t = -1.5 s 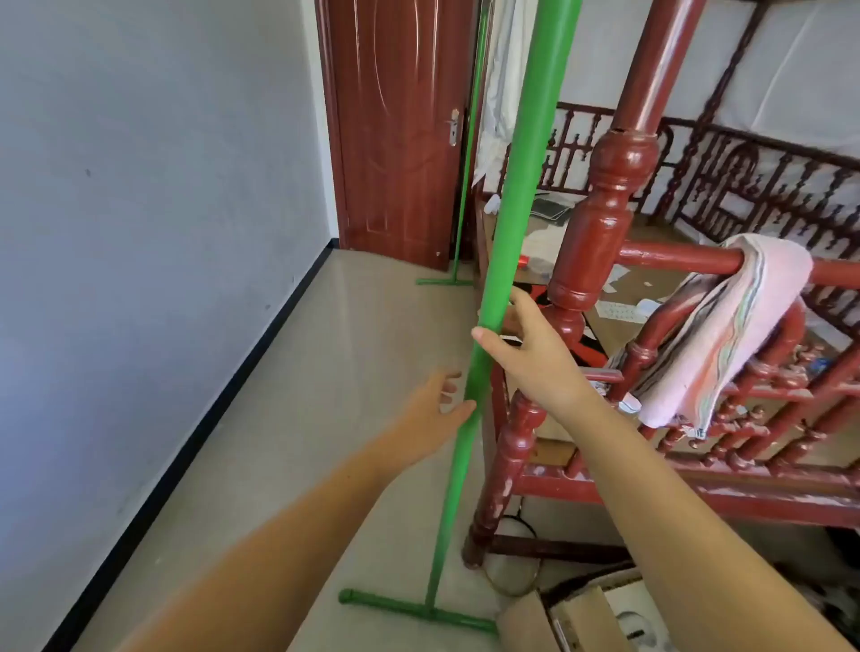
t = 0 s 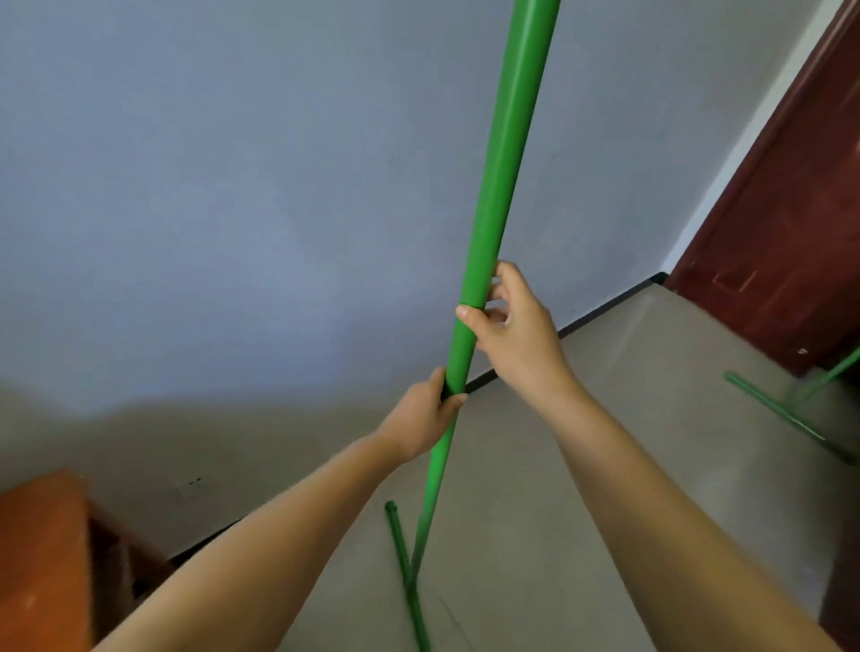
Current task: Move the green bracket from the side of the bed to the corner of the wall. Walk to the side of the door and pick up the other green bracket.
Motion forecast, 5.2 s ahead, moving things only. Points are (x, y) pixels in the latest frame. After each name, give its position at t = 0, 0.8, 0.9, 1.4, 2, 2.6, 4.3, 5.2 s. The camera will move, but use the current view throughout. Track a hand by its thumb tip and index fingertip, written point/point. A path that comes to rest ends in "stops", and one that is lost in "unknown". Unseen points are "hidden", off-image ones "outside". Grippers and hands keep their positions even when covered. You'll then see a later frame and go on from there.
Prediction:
green T-base pole bracket: (470, 316) (266, 307) (255, 306) (243, 305) (363, 457) stops
green T-base pole bracket: (817, 387) (817, 387) (817, 387) (817, 387) (817, 387) (817, 387) (817, 387) outside
left hand: (464, 393)/(451, 395) (266, 359)/(259, 360) (256, 358)/(249, 359) (252, 356)/(247, 351) (354, 511)/(367, 469) (647, 488)/(658, 454) outside outside
right hand: (455, 305)/(468, 280) (201, 268)/(210, 240) (187, 268)/(196, 239) (178, 264)/(187, 232) (534, 543)/(547, 486) (849, 598)/outside unknown

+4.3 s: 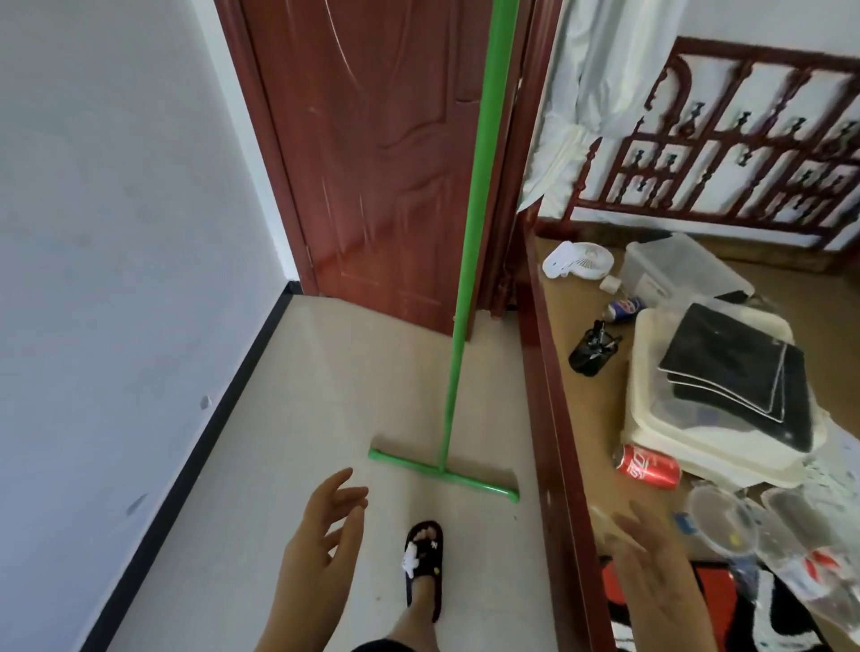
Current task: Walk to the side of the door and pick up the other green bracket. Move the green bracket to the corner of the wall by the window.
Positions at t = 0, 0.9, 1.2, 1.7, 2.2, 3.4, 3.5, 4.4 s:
green T-base pole bracket: (474, 229) (467, 178) (413, 184) (293, 180) (224, 176) (96, 166) (98, 168) (37, 204)
left hand: (357, 513)/(362, 478) (482, 241)/(476, 238) (433, 239)/(430, 236) (322, 224)/(319, 223) (252, 205)/(245, 210) (139, 195)/(134, 205) (139, 195)/(133, 207) (96, 237)/(81, 246)

